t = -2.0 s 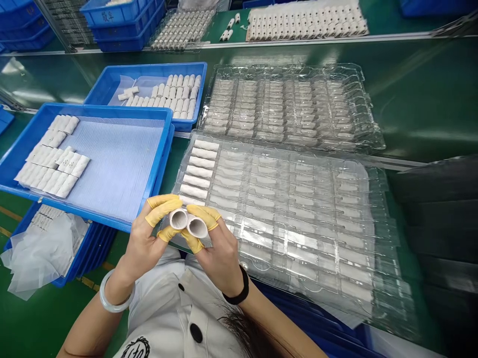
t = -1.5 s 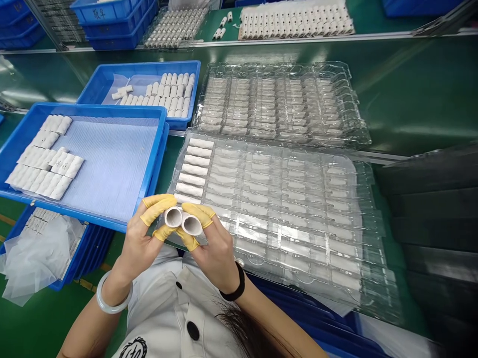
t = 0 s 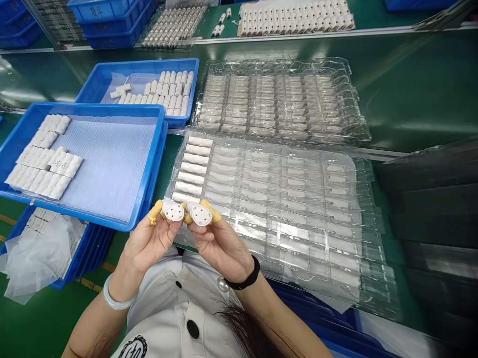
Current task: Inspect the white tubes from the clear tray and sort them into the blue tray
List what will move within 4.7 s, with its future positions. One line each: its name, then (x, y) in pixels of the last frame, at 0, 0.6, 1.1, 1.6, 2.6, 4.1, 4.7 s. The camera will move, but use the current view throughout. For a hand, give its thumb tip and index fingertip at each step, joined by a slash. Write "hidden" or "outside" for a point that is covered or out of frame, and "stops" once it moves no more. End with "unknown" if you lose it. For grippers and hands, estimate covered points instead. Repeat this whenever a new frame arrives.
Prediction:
white tube: (173, 210) (172, 210) (168, 219) stops
white tube: (199, 213) (198, 214) (199, 226) (196, 225) stops
left hand: (160, 205)/(175, 202) (160, 204)/(172, 202) (161, 199)/(180, 211) (155, 196)/(180, 200) (158, 198)/(180, 200) (156, 197)/(178, 198) (162, 197)/(179, 198)
right hand: (197, 198)/(186, 206) (196, 200)/(186, 204) (202, 198)/(182, 205) (205, 194)/(178, 194) (196, 203)/(186, 207) (207, 195)/(186, 195) (202, 204)/(191, 198)

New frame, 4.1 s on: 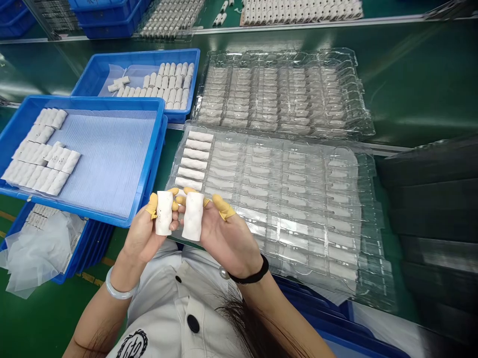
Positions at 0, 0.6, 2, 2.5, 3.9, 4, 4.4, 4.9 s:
white tube: (164, 213) (164, 215) (167, 212) (171, 204) (187, 207) stops
white tube: (193, 216) (196, 218) (199, 214) (215, 212) (206, 106) (206, 107) (207, 112) (211, 113)
white tube: (72, 161) (72, 161) (72, 161) (72, 161) (72, 161) (72, 161) (79, 163) (74, 151)
left hand: (155, 193)/(178, 193) (162, 193)/(179, 194) (159, 192)/(183, 197) (171, 193)/(177, 194) (88, 181)/(90, 170) (70, 172)/(73, 168) (81, 169)/(72, 168) (86, 154)/(76, 157)
right hand: (208, 190)/(186, 191) (203, 200)/(191, 193) (205, 195)/(190, 195) (216, 194)/(208, 203) (208, 117)/(209, 119) (208, 117)/(213, 119) (215, 121)/(214, 125) (225, 170)/(217, 172)

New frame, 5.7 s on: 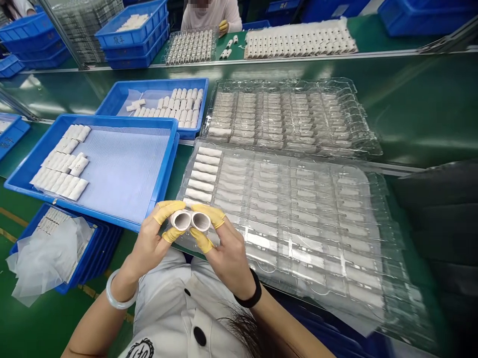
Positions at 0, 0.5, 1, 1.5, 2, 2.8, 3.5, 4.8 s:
white tube: (181, 220) (179, 236) (181, 238) (190, 230) (197, 225) (205, 218) (204, 218) (188, 212)
white tube: (200, 221) (198, 242) (201, 244) (209, 234) (215, 227) (240, 226) (232, 225) (218, 214)
left hand: (183, 226)/(187, 209) (180, 243)/(185, 223) (181, 243)/(187, 224) (190, 236)/(194, 215) (196, 229)/(201, 209) (204, 227)/(210, 206) (202, 225)/(208, 206) (175, 211)/(189, 202)
right hand: (193, 227)/(191, 212) (192, 246)/(189, 228) (194, 247)/(192, 229) (200, 239)/(199, 219) (207, 231)/(207, 211) (222, 227)/(224, 213) (201, 225)/(207, 214) (218, 204)/(201, 202)

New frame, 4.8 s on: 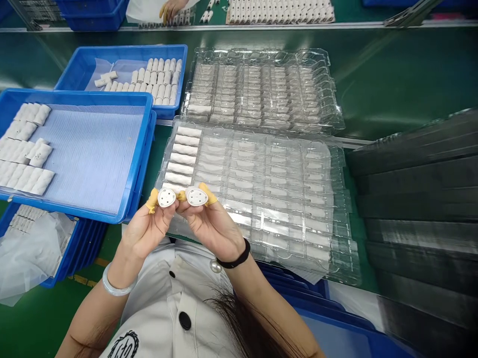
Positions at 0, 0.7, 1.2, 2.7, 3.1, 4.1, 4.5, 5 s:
white tube: (167, 197) (169, 200) (167, 203) (161, 211) (161, 209) (157, 207) (157, 207) (158, 204)
white tube: (196, 196) (199, 199) (197, 201) (194, 213) (193, 215) (189, 216) (187, 217) (193, 215)
left hand: (153, 197)/(168, 187) (157, 199)/(172, 188) (156, 198)/(171, 189) (158, 188)/(180, 191) (156, 185)/(177, 188) (150, 182)/(174, 186) (157, 185)/(175, 187) (160, 185)/(174, 185)
right hand: (196, 186)/(179, 186) (197, 189)/(181, 186) (195, 191)/(178, 188) (195, 190)/(178, 196) (194, 192)/(183, 201) (193, 192)/(171, 194) (191, 193)/(170, 195) (193, 191)/(182, 203)

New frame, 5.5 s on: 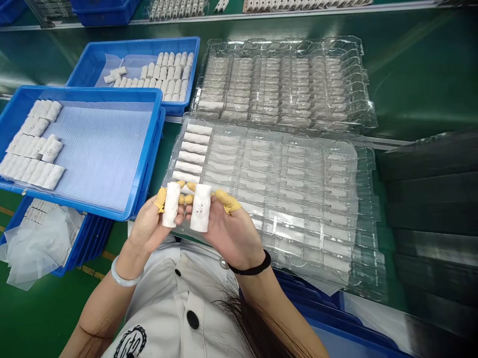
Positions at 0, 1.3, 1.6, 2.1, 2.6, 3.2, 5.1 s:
white tube: (171, 204) (170, 203) (169, 201) (171, 202) (169, 200) (158, 211) (176, 211)
white tube: (201, 208) (206, 205) (201, 203) (200, 202) (199, 204) (207, 200) (229, 134)
left hand: (169, 186)/(184, 189) (168, 185)/(182, 190) (165, 182)/(183, 186) (169, 188)/(183, 187) (166, 190)/(182, 186) (157, 205)/(161, 187) unknown
right hand: (212, 187)/(192, 185) (206, 187)/(198, 186) (211, 183)/(195, 185) (211, 188)/(197, 178) (209, 188)/(195, 171) (205, 194)/(205, 188) (204, 177)/(202, 163)

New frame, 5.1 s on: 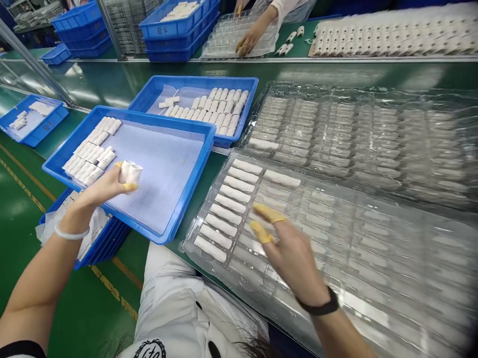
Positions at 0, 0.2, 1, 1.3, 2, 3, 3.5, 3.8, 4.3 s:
white tube: hidden (200, 224) (225, 261) (225, 262) (229, 257) (233, 252) (233, 250) (233, 248) (229, 250)
white tube: hidden (215, 235) (250, 275) (250, 276) (255, 272) (273, 268) (268, 265) (270, 265) (266, 265)
right hand: (251, 223)/(249, 206) (214, 244)/(210, 221) (225, 264)/(231, 248) (224, 265)/(228, 249) (227, 261)/(232, 244) (254, 237)/(241, 245) (250, 236)/(239, 241) (251, 235)/(244, 245) (249, 237)/(239, 242)

